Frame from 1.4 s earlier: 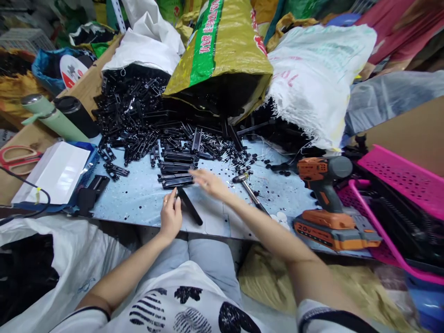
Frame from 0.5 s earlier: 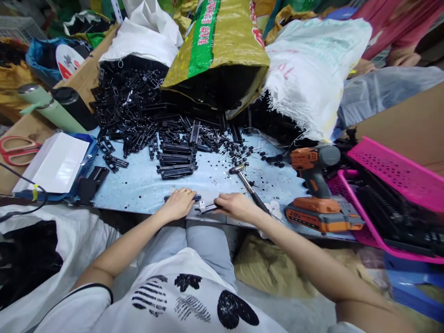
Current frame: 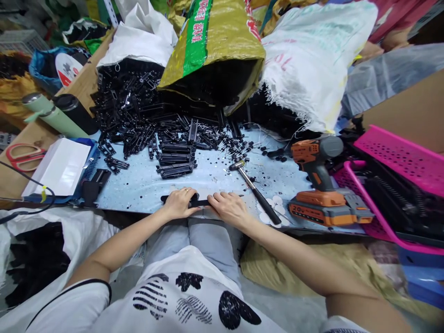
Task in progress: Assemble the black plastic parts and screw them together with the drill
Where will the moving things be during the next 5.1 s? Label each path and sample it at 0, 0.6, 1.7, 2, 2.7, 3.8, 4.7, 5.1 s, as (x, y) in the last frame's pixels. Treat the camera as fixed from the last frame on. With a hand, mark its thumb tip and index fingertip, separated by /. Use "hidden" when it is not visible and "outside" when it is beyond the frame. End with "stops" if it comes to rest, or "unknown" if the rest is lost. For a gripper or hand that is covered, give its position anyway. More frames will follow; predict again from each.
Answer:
black hinged plastic part: (182, 198) (195, 202) (190, 199) (191, 200) (199, 202) (199, 199) (187, 205) (203, 256)
black forked plastic strip: (212, 202) (216, 208) (213, 209) (213, 209) (212, 208) (213, 207) (204, 207) (219, 264)
left hand: (202, 209)/(196, 194) (224, 152)/(226, 149) (174, 191)/(174, 189) (176, 195)/(180, 190) (197, 208)/(200, 196) (194, 205)/(194, 193) (184, 197)/(175, 201) (185, 277)/(204, 237)
right hand: (206, 205)/(211, 201) (217, 210)/(219, 204) (221, 176)/(220, 175) (211, 192)/(209, 192) (212, 213)/(209, 197) (214, 210)/(225, 202) (203, 213)/(216, 206) (194, 232)/(181, 217)

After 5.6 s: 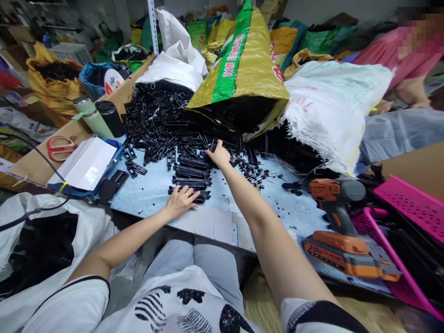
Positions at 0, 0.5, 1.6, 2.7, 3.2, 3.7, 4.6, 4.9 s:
black hinged plastic part: (213, 146) (210, 175) (211, 217) (207, 221) (205, 219) (203, 217) (198, 220) (196, 218)
right hand: (208, 150)/(219, 144) (208, 179)/(208, 172) (210, 206)/(206, 194) (260, 147)/(271, 138) unknown

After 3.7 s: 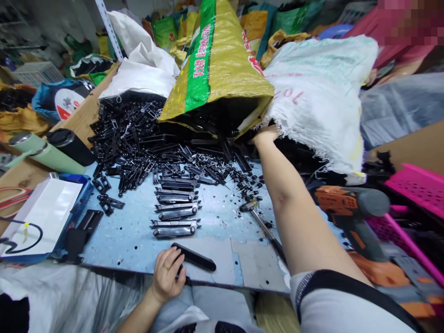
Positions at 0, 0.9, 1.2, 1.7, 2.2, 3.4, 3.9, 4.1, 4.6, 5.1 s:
black hinged plastic part: (194, 257) (184, 273) (181, 271) (172, 283) (184, 263) (197, 256) stops
black forked plastic strip: hidden (273, 231) (266, 226) (214, 279) (215, 265) (223, 263) (232, 264) stops
left hand: (181, 267)/(186, 257) (204, 264)/(204, 245) (215, 268)/(216, 251) (213, 264)/(209, 246) (218, 296)/(208, 258) (227, 231)/(230, 218) (222, 200)/(228, 200) (188, 225)/(195, 217) (167, 259)/(174, 259) (164, 257)/(173, 256)

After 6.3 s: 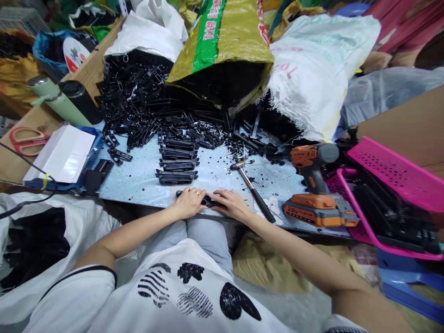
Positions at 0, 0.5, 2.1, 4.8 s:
orange and grey cordless drill: (313, 161) (313, 161) (191, 115) hidden
orange and grey drill battery: (314, 202) (314, 202) (237, 136) hidden
black hinged plastic part: (198, 198) (196, 251) (168, 193) (168, 193)
black forked plastic strip: (215, 203) (221, 256) hidden hidden
left hand: (207, 207)/(205, 192) (188, 238)/(194, 240) (204, 165)/(194, 149) (184, 199)/(181, 178)
right hand: (214, 207)/(211, 195) (229, 262)/(220, 247) (191, 129)/(194, 129) unknown

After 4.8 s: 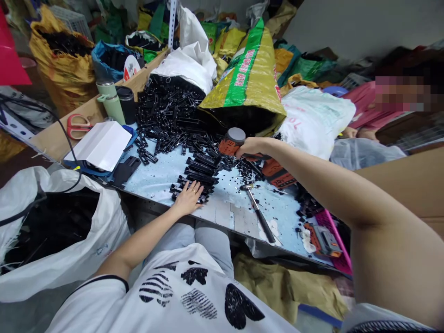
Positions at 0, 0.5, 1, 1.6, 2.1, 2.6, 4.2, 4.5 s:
orange and grey cordless drill: hidden hidden hidden (228, 172) (224, 182) (243, 186) (282, 207) (282, 206)
orange and grey drill battery: hidden hidden hidden (279, 197) (278, 204) (283, 226) (240, 216) (245, 213)
left hand: (203, 206)/(203, 187) (204, 205)/(202, 185) (204, 205)/(202, 185) (204, 204)/(202, 185) (203, 204)/(201, 186) (203, 203)/(203, 186) (218, 209)/(217, 207) (198, 206)/(196, 209)

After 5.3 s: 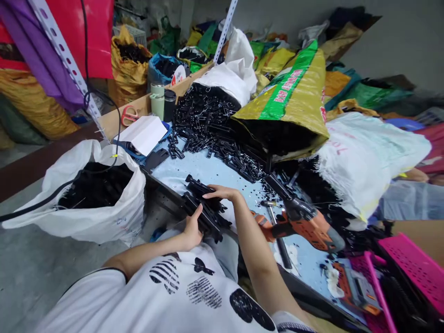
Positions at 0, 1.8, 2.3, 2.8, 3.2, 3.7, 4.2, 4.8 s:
orange and grey cordless drill: (307, 225) hidden hidden (351, 255) (350, 240) (347, 232) (340, 216) (329, 204)
orange and grey drill battery: (262, 227) (256, 226) (256, 228) (259, 226) (263, 228) (270, 232) stops
left hand: (201, 206)/(202, 206) (257, 215)/(257, 210) (253, 214)/(256, 210) (257, 215)/(256, 209) (264, 216)/(261, 208) (270, 237)/(276, 223) (267, 236)/(275, 223) (263, 237)/(276, 223)

